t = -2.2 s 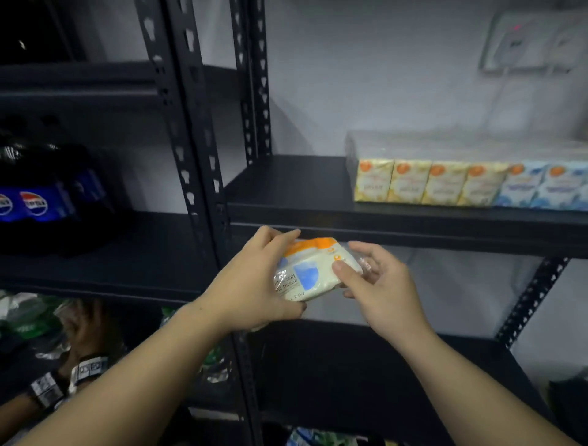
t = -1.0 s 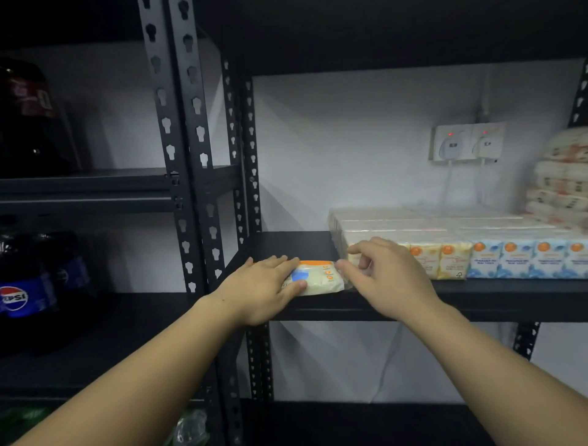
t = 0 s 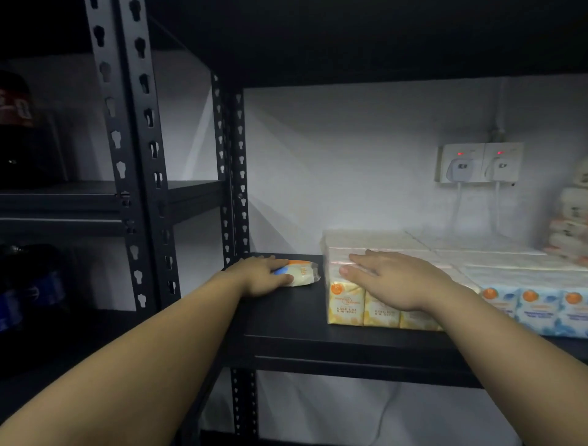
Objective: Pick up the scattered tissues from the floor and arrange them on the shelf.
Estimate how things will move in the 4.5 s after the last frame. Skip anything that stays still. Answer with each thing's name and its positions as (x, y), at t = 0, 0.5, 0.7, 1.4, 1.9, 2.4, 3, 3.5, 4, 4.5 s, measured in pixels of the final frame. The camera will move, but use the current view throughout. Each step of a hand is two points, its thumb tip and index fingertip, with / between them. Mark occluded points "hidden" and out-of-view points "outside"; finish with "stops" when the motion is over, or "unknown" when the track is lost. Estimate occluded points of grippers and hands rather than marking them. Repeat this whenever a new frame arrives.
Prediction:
white and orange wipes pack: (288, 273) (287, 261) (288, 256) (279, 257) stops
left hand: (292, 276)/(289, 258) (291, 264)/(293, 252) (292, 259)/(292, 247) (299, 279)/(288, 255) (339, 408)/(339, 340) outside outside outside outside outside
right hand: (342, 266)/(347, 252) (345, 267)/(345, 252) (342, 265)/(343, 250) (340, 264)/(353, 257) (382, 363)/(392, 314) outside outside outside outside outside

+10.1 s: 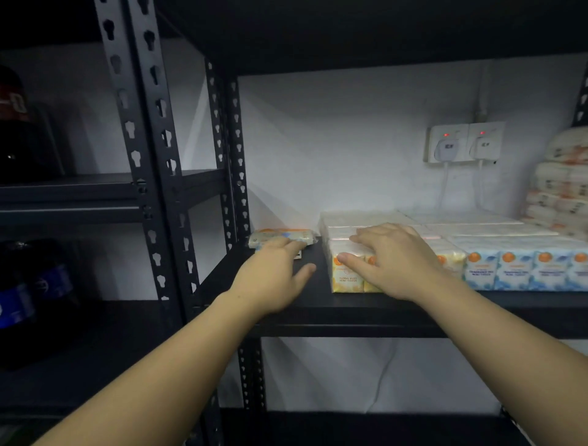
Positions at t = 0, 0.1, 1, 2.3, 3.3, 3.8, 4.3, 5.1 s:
small blue tissue packet: hidden hidden outside outside outside outside outside (259, 333)
small blue tissue packet: hidden hidden outside outside outside outside outside (317, 320)
left hand: (313, 264)/(305, 240) (328, 277)/(318, 241) outside outside outside outside outside (262, 331)/(247, 299)
right hand: (341, 253)/(350, 240) (351, 266)/(358, 242) outside outside outside outside outside (315, 305)/(328, 299)

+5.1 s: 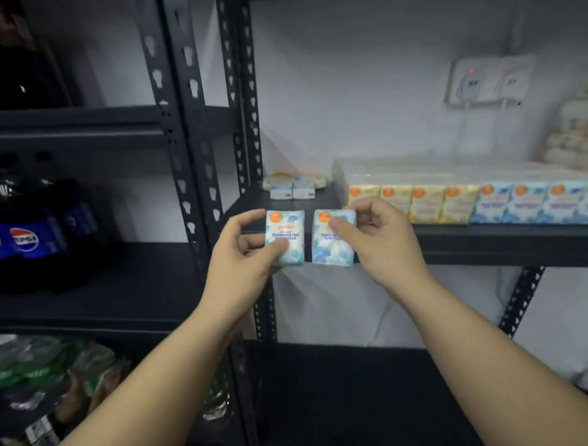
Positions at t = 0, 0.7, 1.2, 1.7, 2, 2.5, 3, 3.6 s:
small blue tissue packet: (285, 237) (266, 216) (269, 217) (273, 217) (274, 215) (284, 213) (286, 196) (283, 196)
small blue tissue packet: (334, 237) (306, 224) (305, 220) (302, 219) (304, 216) (307, 214) (304, 197) (305, 197)
left hand: (284, 244)/(270, 216) (275, 225)/(262, 195) (277, 222)/(275, 209) (276, 220)/(275, 208) (280, 217)/(278, 205) (302, 215)/(300, 210) (295, 199)/(297, 202) (280, 198)/(284, 193)
right hand: (333, 222)/(345, 218) (290, 224)/(308, 206) (294, 214)/(304, 215) (292, 225)/(299, 214) (294, 220)/(301, 209) (332, 177)/(338, 169) (358, 174)/(365, 177) (359, 177)/(366, 181)

